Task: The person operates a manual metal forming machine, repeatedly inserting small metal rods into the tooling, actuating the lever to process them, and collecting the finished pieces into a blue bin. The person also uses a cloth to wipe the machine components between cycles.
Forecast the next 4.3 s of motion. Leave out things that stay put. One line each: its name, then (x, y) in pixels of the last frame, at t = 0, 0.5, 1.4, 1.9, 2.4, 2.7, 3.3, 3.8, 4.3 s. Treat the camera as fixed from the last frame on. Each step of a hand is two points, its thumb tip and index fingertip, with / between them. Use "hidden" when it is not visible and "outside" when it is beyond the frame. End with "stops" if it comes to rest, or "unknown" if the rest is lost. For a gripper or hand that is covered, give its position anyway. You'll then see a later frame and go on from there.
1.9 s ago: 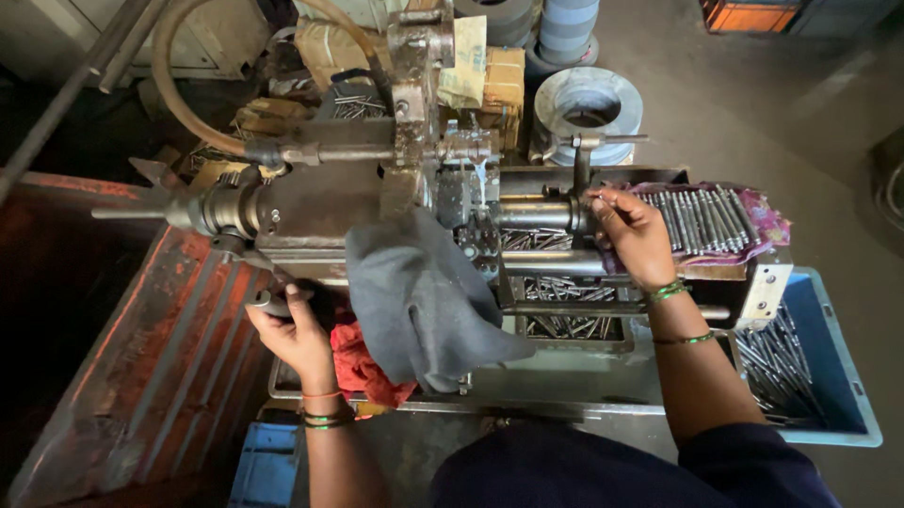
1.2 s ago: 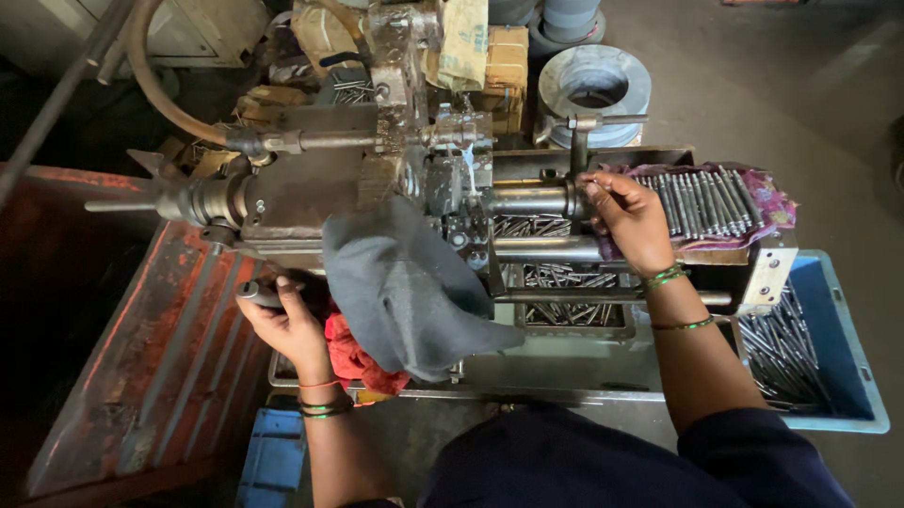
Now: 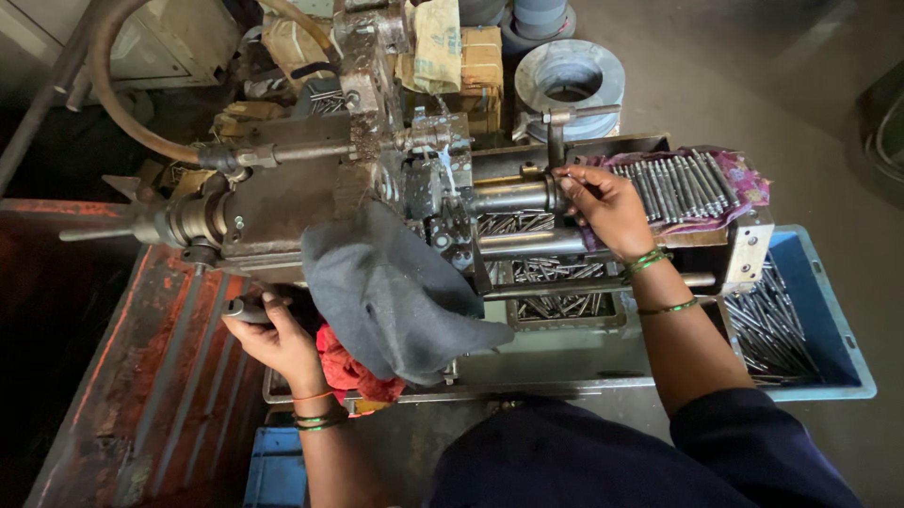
small steel rod: (568, 174) (569, 175) (573, 178) (574, 184) (572, 184) (572, 187) (508, 203) hidden hidden
small steel rod: hidden hidden hidden hidden hidden hidden (458, 197) (458, 198) (478, 198)
right hand: (566, 186)/(557, 174) (564, 186)/(555, 175) (566, 185)/(566, 177) (564, 194)/(567, 183) (566, 194)/(565, 187) (566, 194)/(565, 187) (494, 206)/(495, 199) (467, 198)/(469, 192) (498, 190)/(500, 188)

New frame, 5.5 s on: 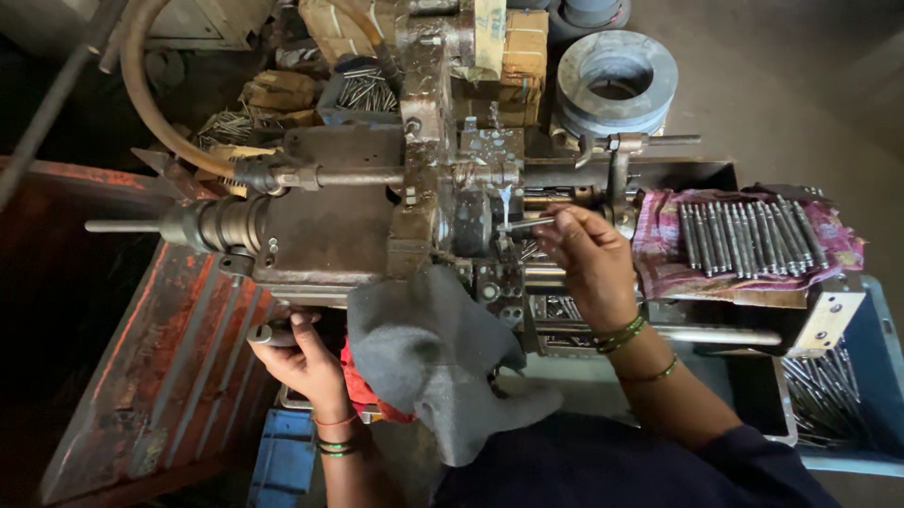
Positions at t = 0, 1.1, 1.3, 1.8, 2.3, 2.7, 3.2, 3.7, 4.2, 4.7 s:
small steel rod: (530, 223) (509, 223) stops
right hand: (567, 219)/(554, 212) (544, 267)/(521, 229) (541, 272)/(524, 227) (541, 275)/(528, 222) (551, 271)/(532, 218) stops

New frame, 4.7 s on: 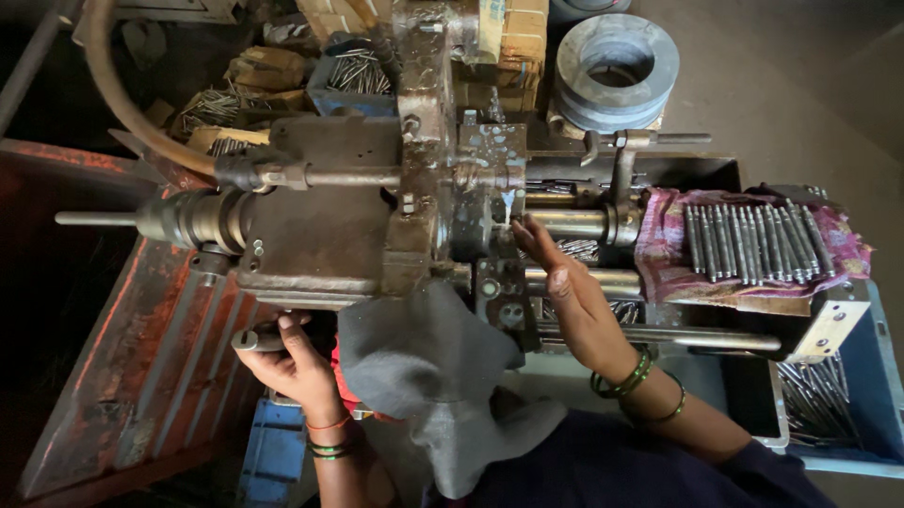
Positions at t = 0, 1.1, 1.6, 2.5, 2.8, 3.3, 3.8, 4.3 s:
small steel rod: (818, 238) hidden hidden (893, 235) outside (703, 366) (647, 341) (641, 335)
left hand: (285, 320)/(262, 319) (281, 319)/(249, 313) (279, 320)/(238, 314) (285, 312)/(261, 306) (285, 314)/(263, 309) stops
right hand: (557, 271)/(533, 216) (797, 203)/(800, 199) (787, 201)/(794, 206) (855, 209)/(863, 213) (873, 207)/(877, 213) (679, 329)/(684, 325) (633, 321)/(637, 313) (629, 323)/(636, 307)

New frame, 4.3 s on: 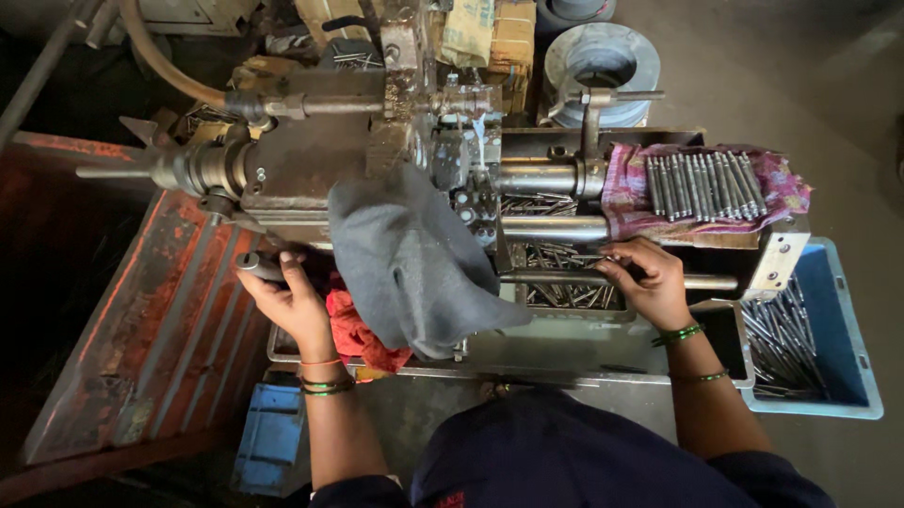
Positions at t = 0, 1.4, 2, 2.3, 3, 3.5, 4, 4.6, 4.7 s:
small steel rod: (602, 258) (598, 265) (551, 242) (529, 202) hidden hidden hidden hidden hidden
right hand: (599, 265)/(605, 250) (591, 273)/(591, 258) (539, 246)/(541, 234) (507, 197)/(513, 185) (492, 174)/(496, 168) (493, 169)/(498, 166) stops

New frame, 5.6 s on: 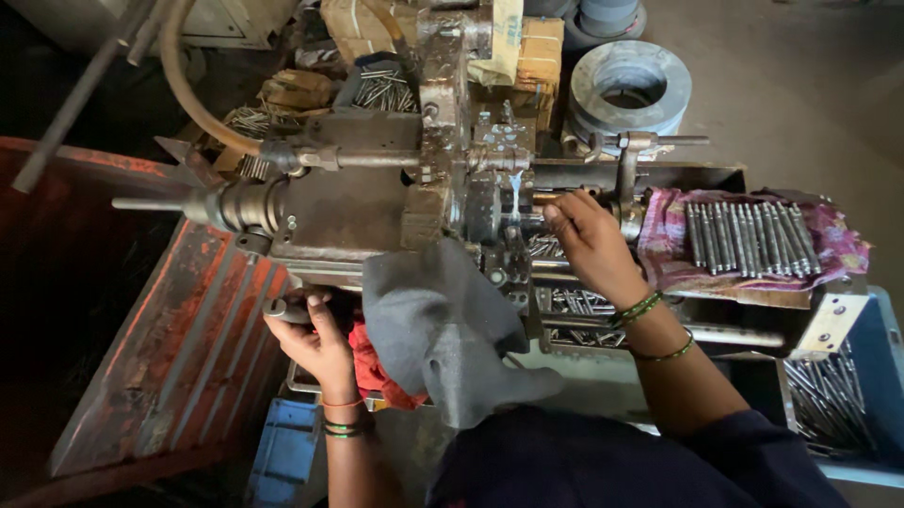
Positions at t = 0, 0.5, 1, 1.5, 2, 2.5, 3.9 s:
small steel rod: hidden (553, 219) (523, 218) (518, 214) stops
right hand: (548, 213)/(552, 220) (588, 207)/(575, 204) (547, 224)/(532, 207) (542, 238)/(530, 208) (551, 245)/(537, 207) (564, 239)/(547, 197) (552, 247)/(538, 202)

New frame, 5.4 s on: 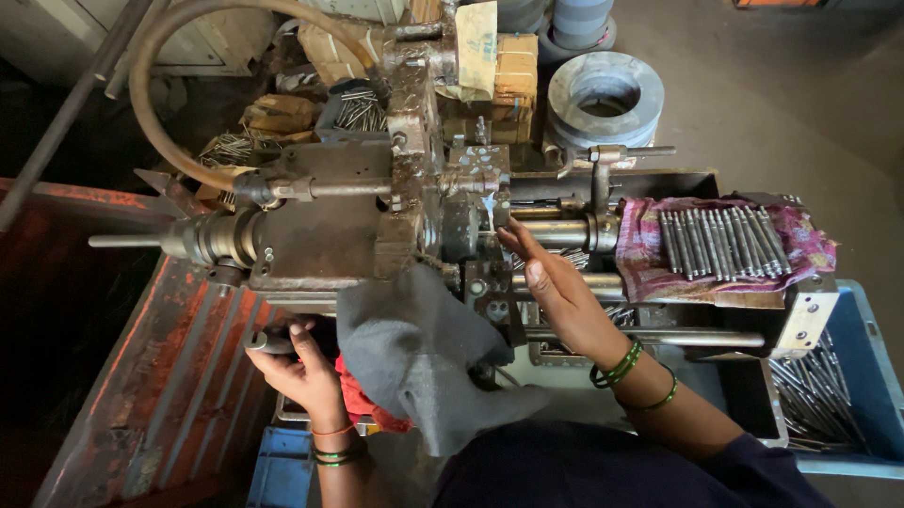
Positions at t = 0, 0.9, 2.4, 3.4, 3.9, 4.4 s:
right hand: (531, 265)/(515, 216) (537, 266)/(516, 220) (538, 268)/(515, 223) (534, 273)/(514, 228) (530, 277)/(528, 224) (674, 239)/(686, 217)

